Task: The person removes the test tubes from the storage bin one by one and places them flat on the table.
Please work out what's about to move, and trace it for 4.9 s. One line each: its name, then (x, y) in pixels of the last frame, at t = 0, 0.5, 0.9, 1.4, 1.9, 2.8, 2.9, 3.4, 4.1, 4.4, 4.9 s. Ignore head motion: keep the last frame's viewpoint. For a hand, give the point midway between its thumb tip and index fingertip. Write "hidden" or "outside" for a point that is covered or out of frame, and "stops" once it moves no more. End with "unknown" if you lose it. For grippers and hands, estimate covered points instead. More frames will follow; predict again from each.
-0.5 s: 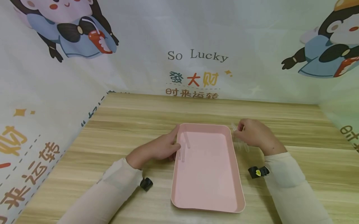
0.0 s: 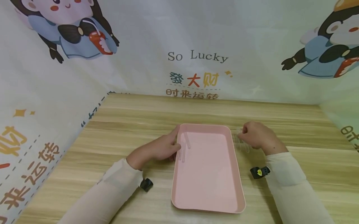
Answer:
clear test tube: (239, 132) (241, 134) (244, 137) (245, 139) (244, 140) (243, 140) (243, 140) (242, 141) stops
right hand: (232, 135) (235, 134) (240, 137) (240, 139) (239, 140) (238, 140) (237, 140) (238, 140) (237, 137) (234, 129) (230, 126)

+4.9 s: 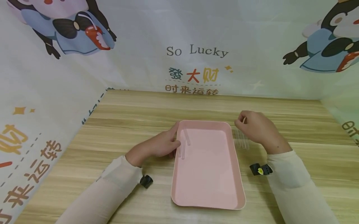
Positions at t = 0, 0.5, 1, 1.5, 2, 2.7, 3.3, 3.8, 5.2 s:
right hand: (230, 123) (224, 122) (203, 125) (192, 129) (186, 134) (187, 140) (187, 142) (187, 142) (189, 145)

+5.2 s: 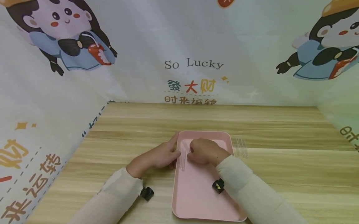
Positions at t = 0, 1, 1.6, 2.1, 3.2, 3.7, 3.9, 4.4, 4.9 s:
clear test tube: (187, 147) (192, 142) (212, 130) (225, 129) (240, 137) (245, 141) (245, 142) stops
right hand: (189, 153) (194, 147) (212, 140) (221, 141) (235, 144) (240, 145) stops

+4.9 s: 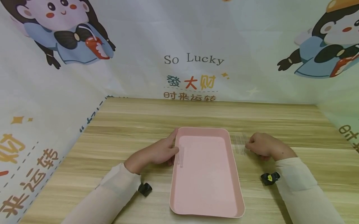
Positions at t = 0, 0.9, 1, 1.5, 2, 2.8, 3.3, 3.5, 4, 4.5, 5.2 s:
right hand: (241, 145) (241, 146) (240, 146) (241, 144) (233, 142) (220, 143) (213, 143) (209, 145) (198, 144) (184, 146) (181, 153)

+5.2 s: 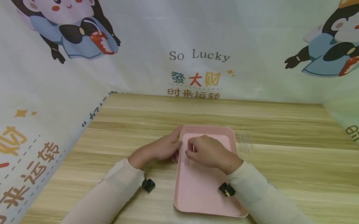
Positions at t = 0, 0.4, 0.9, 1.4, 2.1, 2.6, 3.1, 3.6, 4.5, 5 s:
right hand: (185, 150) (186, 155) (186, 159) (185, 157) (186, 158) (188, 159) (188, 159) (189, 159) (190, 159) (192, 159)

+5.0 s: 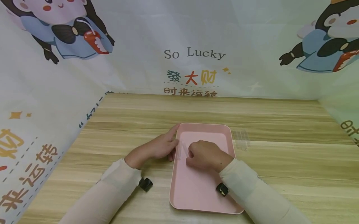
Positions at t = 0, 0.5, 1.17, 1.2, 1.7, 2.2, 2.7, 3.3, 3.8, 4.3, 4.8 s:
clear test tube: (186, 150) (186, 150) (186, 146) (186, 145) (191, 138) (195, 135) (198, 132) (203, 129) (206, 128) (210, 126) (217, 125)
right hand: (189, 157) (189, 157) (188, 153) (188, 152) (192, 147) (195, 144) (199, 141) (202, 138) (205, 137) (209, 136) (215, 135)

